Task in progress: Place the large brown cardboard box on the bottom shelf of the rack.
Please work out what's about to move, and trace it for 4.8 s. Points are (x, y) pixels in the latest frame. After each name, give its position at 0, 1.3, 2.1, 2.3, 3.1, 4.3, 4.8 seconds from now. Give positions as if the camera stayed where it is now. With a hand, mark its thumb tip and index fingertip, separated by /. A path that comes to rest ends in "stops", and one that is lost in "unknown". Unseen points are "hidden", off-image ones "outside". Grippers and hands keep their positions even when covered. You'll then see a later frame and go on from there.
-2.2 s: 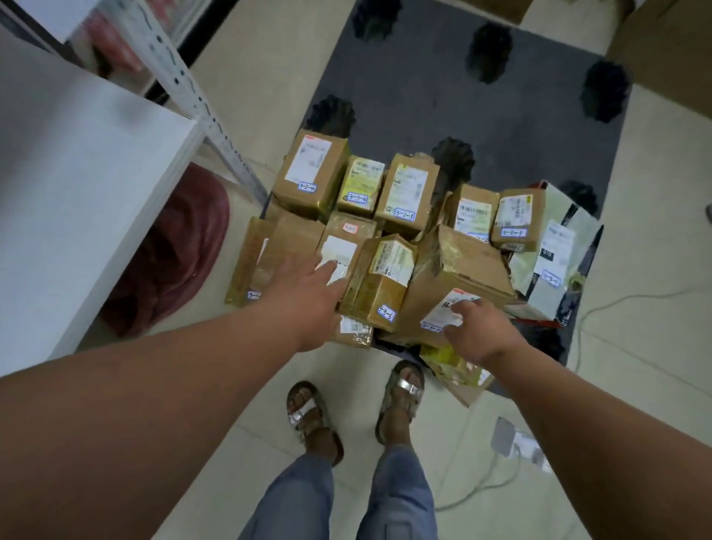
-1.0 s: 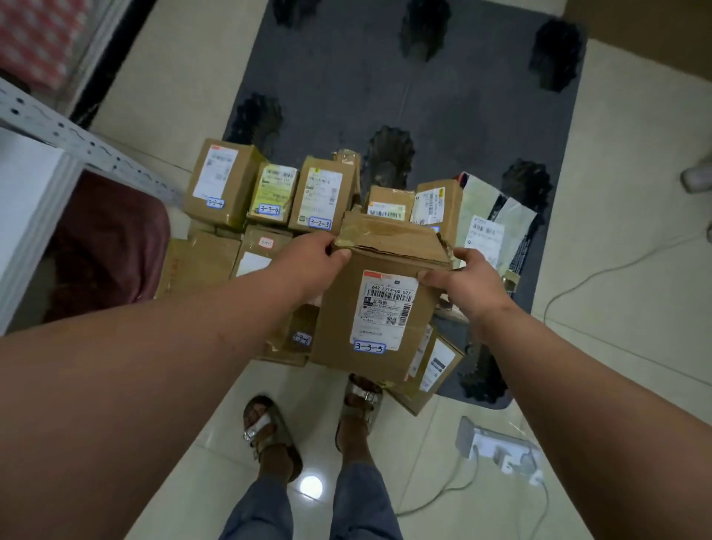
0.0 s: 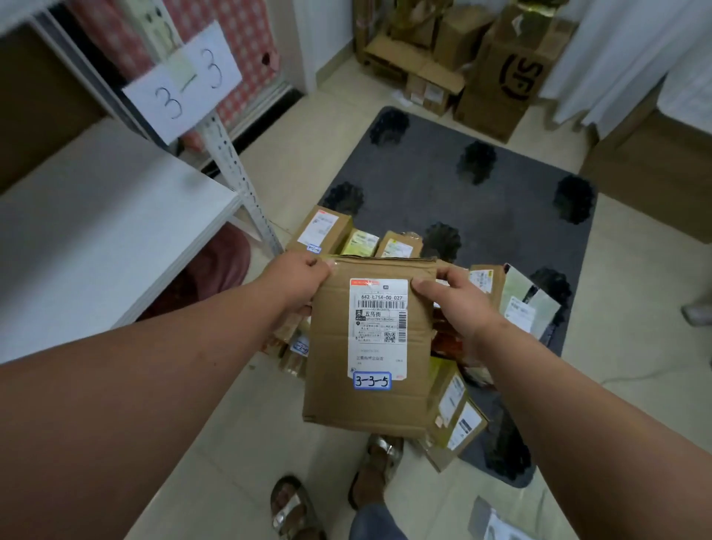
large brown cardboard box labeled 3-3-5: (372, 345) (208, 388) (94, 487) (48, 529) outside outside (9, 330)
left hand: (332, 258)/(333, 273) outside outside outside outside outside outside
right hand: (409, 279)/(420, 275) (127, 322)/(157, 262) outside outside outside outside outside

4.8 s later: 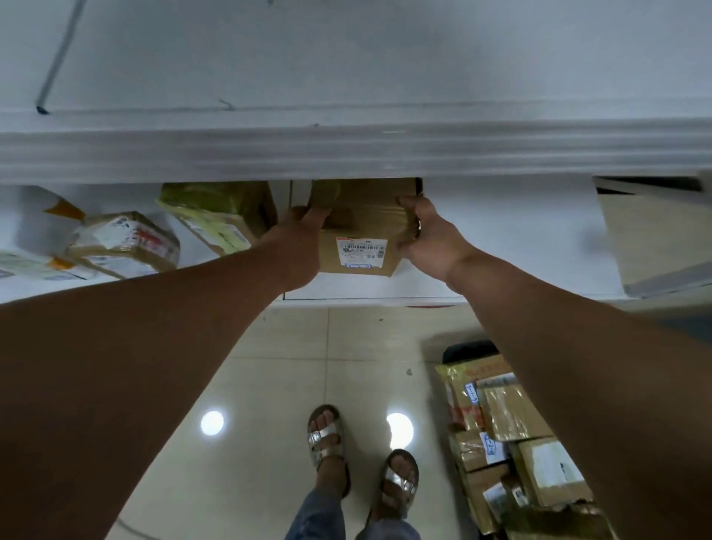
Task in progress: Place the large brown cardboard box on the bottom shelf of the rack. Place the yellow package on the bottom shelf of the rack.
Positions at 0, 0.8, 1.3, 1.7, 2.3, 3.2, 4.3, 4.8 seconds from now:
large brown cardboard box labeled 3-3-5: (363, 226) (350, 215) stops
left hand: (309, 249)/(326, 202) (339, 284)/(333, 224) (455, 419)/(455, 349) outside/(581, 516) outside outside/(610, 535) outside outside
right hand: (398, 245)/(401, 197) (416, 279)/(421, 221) (563, 455)/(567, 392) outside outside outside outside outside

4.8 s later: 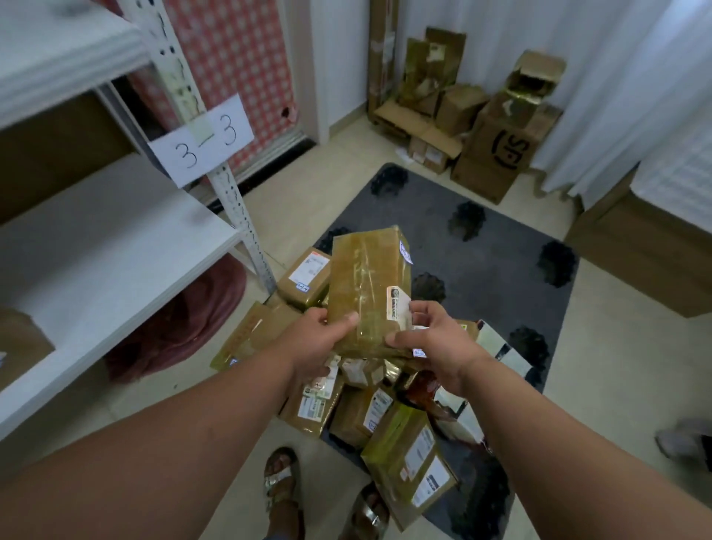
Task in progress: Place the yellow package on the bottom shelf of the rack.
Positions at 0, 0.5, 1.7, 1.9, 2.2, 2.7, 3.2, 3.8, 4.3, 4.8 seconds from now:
large brown cardboard box labeled 3-3-5: (20, 345) (20, 345) (20, 345) (20, 345) (20, 345) (20, 345) (20, 345) (20, 345) (20, 345) outside
narrow yellow-taped package labeled 3-3-6: (370, 292) (340, 225) (88, 401) (117, 435) (114, 464) outside outside outside outside outside
left hand: (362, 315)/(344, 316) (364, 291)/(330, 262) outside outside outside outside outside outside outside outside
right hand: (387, 347)/(401, 315) (364, 327)/(380, 247) (96, 402)/(2, 291) (134, 449)/(15, 376) (93, 520)/outside outside outside outside outside outside

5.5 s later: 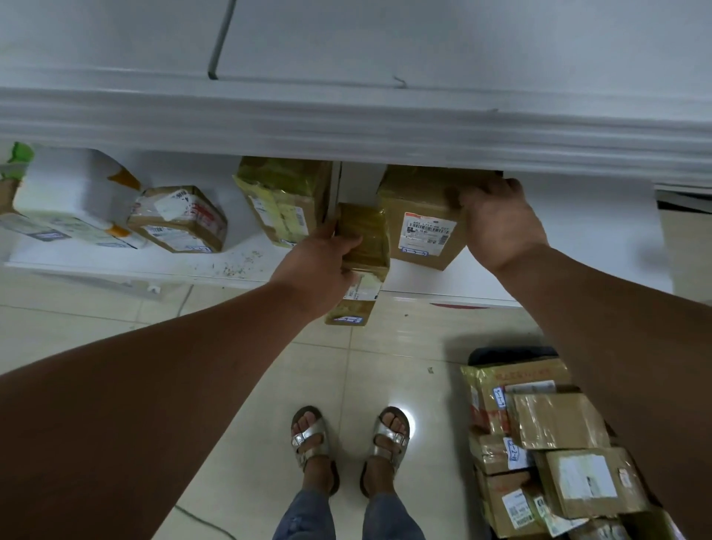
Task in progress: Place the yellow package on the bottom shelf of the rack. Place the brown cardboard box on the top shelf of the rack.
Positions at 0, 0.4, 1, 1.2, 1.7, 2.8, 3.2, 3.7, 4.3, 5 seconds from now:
large brown cardboard box labeled 3-3-5: (432, 217) (429, 218) (439, 221) (436, 219) (432, 209) (415, 199) stops
narrow yellow-taped package labeled 3-3-6: (359, 264) (366, 252) (374, 218) (373, 214) (368, 194) (356, 224) stops
left hand: (355, 270)/(358, 230) (360, 262)/(361, 223) (360, 233)/(367, 196) (348, 237)/(364, 191) (350, 245)/(359, 200) (387, 279)/(383, 224) (431, 363)/(432, 302) (606, 532)/(615, 464) outside (614, 536)/(599, 504)
right hand: (475, 219)/(458, 196) (475, 214)/(466, 175) (475, 232)/(490, 200) (468, 230)/(488, 200) (460, 229)/(481, 198) (466, 279)/(483, 226) (521, 386)/(547, 338) outside outside outside

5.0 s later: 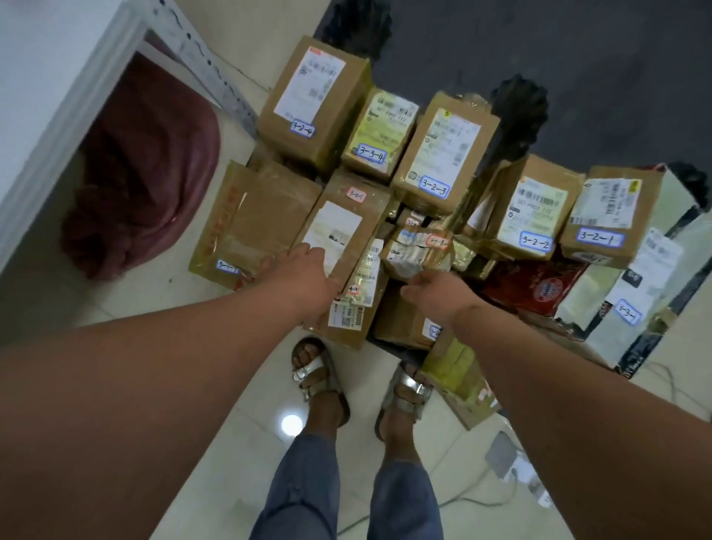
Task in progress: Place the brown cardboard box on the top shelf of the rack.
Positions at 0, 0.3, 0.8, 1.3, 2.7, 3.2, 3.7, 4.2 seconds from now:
flat brown cardboard box with red-edged sticker: (339, 228) (339, 228) (346, 240) (374, 292) hidden hidden hidden hidden
left hand: (337, 273)/(321, 258) (316, 269)/(304, 247) (328, 267)/(313, 248) (330, 271)/(315, 210) unknown
right hand: (404, 286)/(409, 287) (361, 269)/(371, 267) (352, 270)/(360, 272) (404, 290)/(410, 277) unknown

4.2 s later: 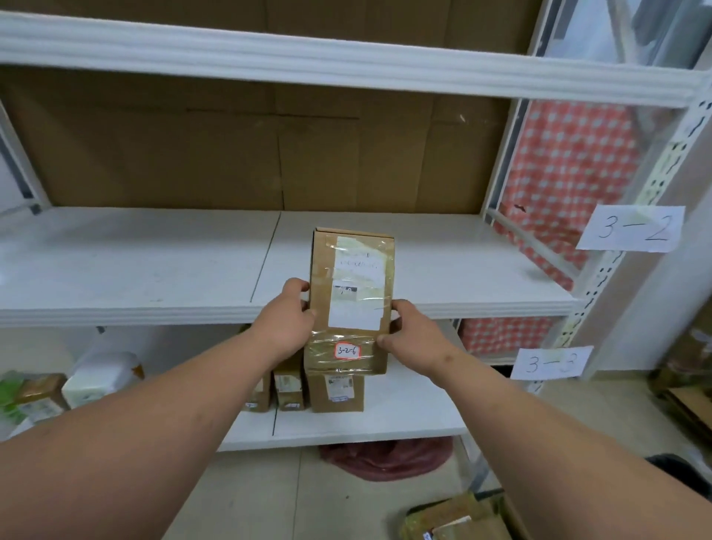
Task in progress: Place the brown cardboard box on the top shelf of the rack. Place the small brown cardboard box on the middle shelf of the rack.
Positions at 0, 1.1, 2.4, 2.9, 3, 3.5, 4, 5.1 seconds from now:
flat brown cardboard box with red-edged sticker: (349, 301) (265, 232) (271, 233) (271, 233) (271, 233) (271, 233) hidden hidden
left hand: (315, 305)/(310, 282) (229, 251)/(237, 215) (249, 280)/(234, 237) (261, 322)/(260, 276) (263, 341)/(266, 293) (358, 412)/(368, 361) outside/(562, 531) outside
right hand: (380, 338)/(382, 306) (281, 267)/(293, 231) (303, 283)/(314, 249) (315, 329)/(336, 301) (314, 354)/(337, 324) (434, 450)/(460, 412) outside outside

